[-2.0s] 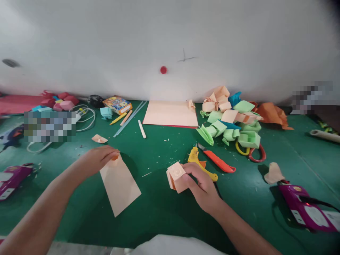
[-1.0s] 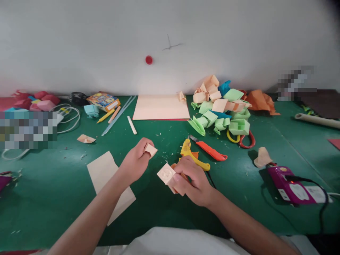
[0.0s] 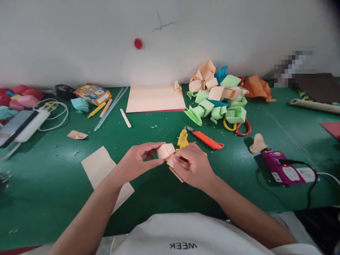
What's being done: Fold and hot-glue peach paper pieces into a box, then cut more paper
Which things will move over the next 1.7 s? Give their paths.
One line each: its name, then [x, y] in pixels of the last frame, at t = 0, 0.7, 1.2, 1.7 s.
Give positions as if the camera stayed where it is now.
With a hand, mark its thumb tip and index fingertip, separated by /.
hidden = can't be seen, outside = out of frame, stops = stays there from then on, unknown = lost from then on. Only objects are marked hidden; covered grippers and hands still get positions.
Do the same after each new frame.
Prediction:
right hand: [175, 158]/[178, 165] [178, 150]/[178, 160] [180, 152]/[189, 160] [178, 155]/[179, 149]

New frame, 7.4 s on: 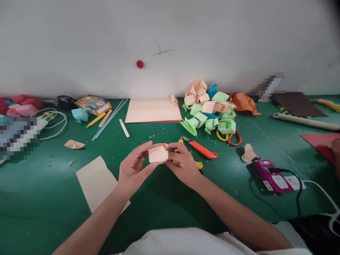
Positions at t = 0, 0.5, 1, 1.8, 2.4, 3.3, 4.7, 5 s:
larger peach paper box with folded insert: [161, 152] [161, 151] [160, 163] [163, 158] stops
small peach paper cube: [158, 154] [159, 155] [158, 156] [151, 151] [160, 158] stops
yellow hot glue gun: [180, 149] [180, 149] [180, 149] [181, 153] [182, 154] [191, 151] [182, 156] [182, 157]
left hand: [156, 163]/[152, 144] [157, 164]/[153, 145] [157, 163]/[154, 147] [145, 150]/[147, 144] [159, 166]/[162, 152] [157, 165]/[158, 151] [156, 163]/[156, 144] [156, 163]/[157, 145]
right hand: [166, 159]/[163, 162] [167, 161]/[172, 136] [171, 169]/[165, 143] [185, 162]/[184, 152] [186, 163]/[185, 154] [198, 148]/[184, 160] [181, 166]/[181, 171] [181, 167]/[180, 171]

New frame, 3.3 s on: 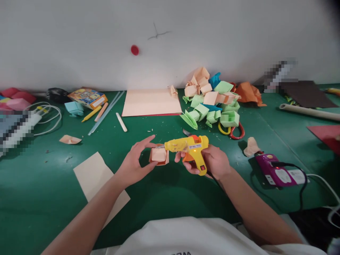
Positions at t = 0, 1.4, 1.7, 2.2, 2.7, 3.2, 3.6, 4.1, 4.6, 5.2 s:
small peach paper cube: [158, 154] [158, 154] [158, 153] [158, 154] [159, 168] [160, 188] [160, 188] [160, 188] [160, 188] [166, 175]
yellow hot glue gun: [190, 147] [182, 155] [182, 155] [181, 156] [187, 155] [183, 144] [188, 150] [198, 159] [204, 150] [204, 146]
left hand: [155, 161]/[156, 146] [154, 159]/[153, 139] [153, 159]/[154, 139] [153, 160]/[155, 139] [172, 162]/[188, 158] [175, 149]/[188, 147] [179, 160]/[191, 155] [148, 154]/[155, 144] [151, 195]/[160, 151] [164, 176]/[170, 156]
right hand: [198, 143]/[183, 156] [179, 162]/[180, 167] [179, 163]/[179, 166] [179, 162]/[179, 166] [180, 163]/[184, 168] [178, 155]/[188, 162] [182, 164]/[195, 167] [199, 169]/[201, 174] [205, 157]/[203, 163] [204, 152]/[201, 160]

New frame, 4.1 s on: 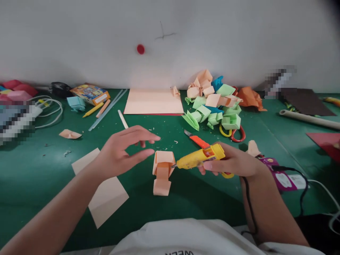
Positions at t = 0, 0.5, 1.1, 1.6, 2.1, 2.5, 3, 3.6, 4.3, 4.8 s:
larger peach paper box with folded insert: [164, 163] [164, 163] [166, 157] [166, 156] [163, 159] [161, 156] [164, 181] [166, 182] [167, 179] [167, 177]
small peach paper cube: [161, 187] [161, 187] [166, 173] [166, 169] [162, 175] [162, 166] [163, 169] [166, 169] [165, 177] [166, 178]
yellow hot glue gun: [200, 157] [207, 149] [206, 145] [200, 139] [185, 149] [183, 157] [184, 163] [183, 163] stops
left hand: [151, 149]/[158, 140] [151, 193]/[162, 148] [164, 174]/[172, 154] [161, 176]/[168, 152] [157, 182]/[165, 153] [162, 174]/[162, 148] [168, 192]/[168, 164] [165, 178]/[165, 161] [159, 179]/[167, 171] [161, 179]/[167, 176]
right hand: [202, 167]/[203, 173] [208, 156]/[204, 162] [207, 150]/[203, 159] [193, 143]/[189, 149] [172, 166]/[173, 154] [169, 177]/[170, 157] [171, 178]/[168, 156] [171, 179]/[171, 158] [176, 184]/[180, 165] [175, 183]/[179, 163]

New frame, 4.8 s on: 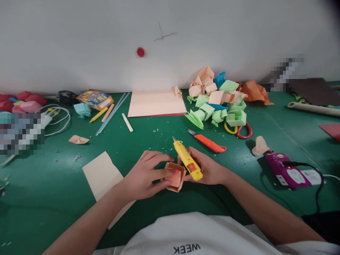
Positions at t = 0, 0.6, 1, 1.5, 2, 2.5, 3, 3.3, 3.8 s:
larger peach paper box with folded insert: [175, 177] [174, 177] [174, 176] [173, 184] stops
yellow hot glue gun: [188, 161] [186, 161] [191, 156] [200, 159] [210, 158] [201, 165] [204, 175] [203, 176] [201, 174]
left hand: [169, 180]/[174, 176] [168, 175]/[171, 172] [164, 165]/[161, 170] [164, 163]/[175, 152] [207, 155]/[216, 158] [188, 157]/[198, 164] [183, 162]/[197, 176] [183, 163]/[195, 176] [186, 161]/[188, 173]
right hand: [183, 183]/[186, 163] [183, 184]/[186, 165] [186, 173]/[183, 160] [198, 173]/[190, 173] [214, 173]/[209, 177] [199, 180]/[212, 178] [198, 194]/[215, 187] [199, 191]/[218, 189] [197, 188]/[215, 185]

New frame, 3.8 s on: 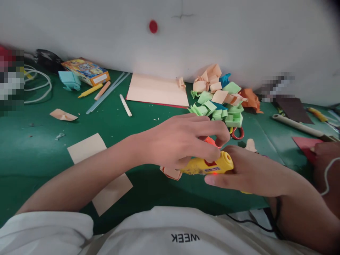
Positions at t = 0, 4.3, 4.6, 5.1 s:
yellow hot glue gun: [210, 164] [214, 157] [216, 155] [213, 160]
left hand: [202, 149]/[200, 162] [212, 144]/[215, 158] [209, 141]/[216, 156] [211, 151]/[210, 161]
right hand: [202, 178]/[217, 176] [206, 169]/[213, 170] [207, 168]/[218, 169] [203, 174]/[215, 174]

